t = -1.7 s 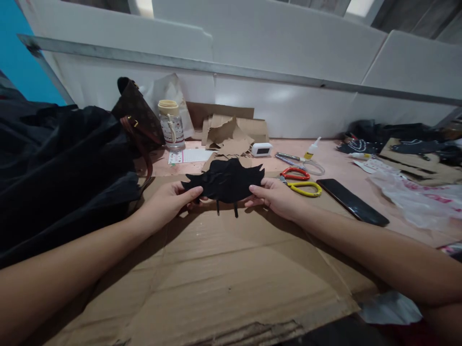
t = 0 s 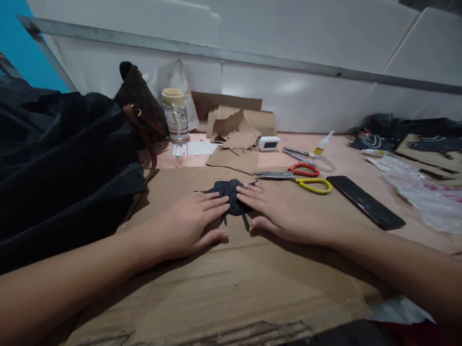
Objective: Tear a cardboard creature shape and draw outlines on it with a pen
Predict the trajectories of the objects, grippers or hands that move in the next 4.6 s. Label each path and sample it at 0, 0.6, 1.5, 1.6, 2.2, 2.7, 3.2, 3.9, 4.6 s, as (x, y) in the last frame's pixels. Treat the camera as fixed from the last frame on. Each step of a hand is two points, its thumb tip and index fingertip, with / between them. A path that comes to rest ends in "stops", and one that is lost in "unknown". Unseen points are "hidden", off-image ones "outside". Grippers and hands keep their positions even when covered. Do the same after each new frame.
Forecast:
black and red creature cutout: (232, 196) (228, 194) (235, 192) (242, 199) (231, 209) (239, 202) stops
large black fabric sheet: (69, 168) (69, 168) (69, 168) (69, 168) outside outside hidden outside outside
left hand: (229, 235)/(231, 209) (223, 222)/(222, 214) (219, 204)/(218, 180) (215, 197)/(216, 173) (73, 119)/(73, 129) (36, 86)/(43, 92) (151, 170)/(163, 146) (174, 199)/(178, 180) (173, 237)/(190, 201)
right hand: (250, 219)/(237, 199) (245, 246)/(226, 209) (255, 194)/(247, 175) (257, 190)/(249, 176) (214, 184)/(210, 173) (99, 193)/(99, 191) (190, 180)/(189, 178) (142, 289)/(138, 299) (192, 336)/(189, 337)

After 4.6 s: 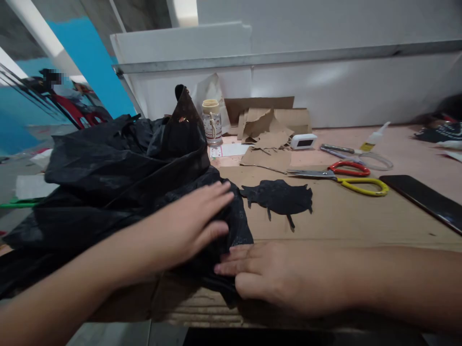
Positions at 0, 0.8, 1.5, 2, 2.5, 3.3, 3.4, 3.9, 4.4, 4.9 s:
large black fabric sheet: (130, 192) (137, 194) (134, 189) (120, 196) (121, 184) (145, 185) (143, 186) (137, 187) (136, 192) (139, 196)
left hand: (223, 222)/(233, 195) (216, 212)/(219, 188) (218, 198)/(220, 179) (220, 194)/(221, 175) (220, 192)/(221, 174) (221, 201)/(220, 180) (221, 199)/(219, 179) (218, 197)/(218, 178) (216, 193)/(218, 177) (223, 204)/(224, 182)
right hand: (245, 300)/(240, 303) (248, 303)/(242, 307) (248, 305)/(241, 302) (220, 226)/(211, 221) outside/(171, 297) (209, 336)/(173, 298) (207, 342)/(172, 293) (209, 333)/(191, 249) outside/(197, 285) outside/(198, 286)

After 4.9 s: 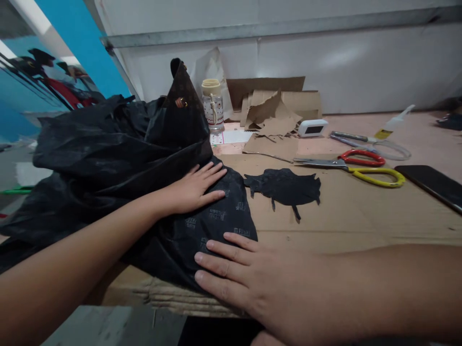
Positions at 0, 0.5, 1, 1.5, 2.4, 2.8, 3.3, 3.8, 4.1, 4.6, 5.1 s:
black and red creature cutout: (285, 186) (285, 186) (285, 186) (285, 186) (290, 181) (288, 184) (286, 187) (319, 134) (318, 135) (317, 153) (283, 162)
large black fabric sheet: (126, 183) (124, 173) (124, 172) (121, 165) (151, 163) stops
left hand: (224, 193)/(225, 171) (217, 171)/(215, 149) (235, 193)/(240, 170) (204, 170)/(208, 158) (261, 158)/(260, 154) (255, 178)/(260, 166) (259, 190)/(269, 178) (276, 191)/(268, 172) outside (295, 187)/(290, 177) (271, 160)/(263, 170)
right hand: outside/(197, 278) outside/(196, 279) outside/(196, 280) outside/(188, 279) (295, 208)/(277, 192) unknown

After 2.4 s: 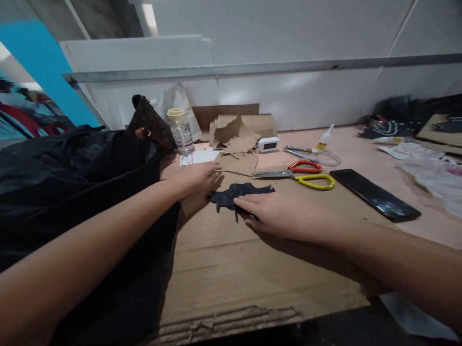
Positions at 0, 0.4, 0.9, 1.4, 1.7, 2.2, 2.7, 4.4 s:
black and red creature cutout: (239, 195) (240, 197) (242, 200) (260, 153) (261, 153) (257, 169) (235, 179) (233, 202)
left hand: (220, 176)/(222, 171) (217, 195)/(224, 183) (218, 206)/(229, 193) (233, 205)/(230, 187) outside (240, 200)/(240, 192) (220, 179)/(216, 188) (223, 177)/(223, 185)

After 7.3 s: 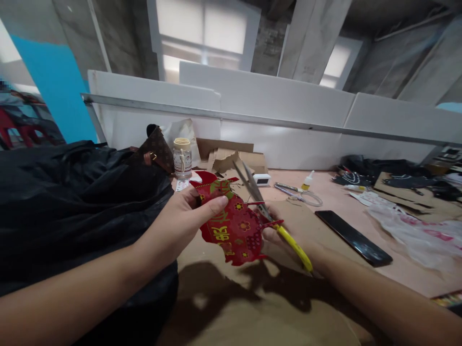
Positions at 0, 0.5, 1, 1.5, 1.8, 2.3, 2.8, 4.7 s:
black and red creature cutout: (231, 221) (221, 208) (220, 214) (179, 220) (183, 257) (238, 162) (215, 194) (200, 153)
red and yellow handled scissors: (272, 220) (275, 223) (275, 226) (290, 200) (251, 186) (279, 184) (264, 197) hidden
left hand: (231, 197)/(230, 194) (228, 196)/(227, 194) (229, 192)/(224, 193) (201, 180)/(189, 182) (217, 209)/(211, 207) (216, 199)/(202, 216) (222, 207)/(218, 225) (204, 171)/(205, 178)
right hand: (253, 228)/(249, 215) (261, 232)/(262, 225) (259, 236)/(254, 224) (287, 210)/(264, 204) (231, 204)/(228, 189) (258, 183)/(267, 176) (241, 206)/(246, 197) unknown

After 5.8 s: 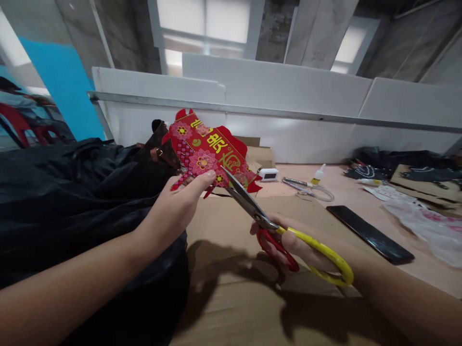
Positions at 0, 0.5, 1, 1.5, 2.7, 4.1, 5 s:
left hand: (215, 170)/(216, 177) (219, 171)/(215, 184) (218, 172)/(215, 187) (212, 166)/(215, 169) (212, 168)/(212, 178) (214, 171)/(210, 183) (219, 173)/(212, 186)
right hand: (278, 238)/(253, 236) (273, 245)/(253, 239) (272, 250)/(254, 240) (278, 257)/(253, 239) (273, 247)/(252, 235) (271, 246)/(253, 237) (265, 245)/(254, 239)

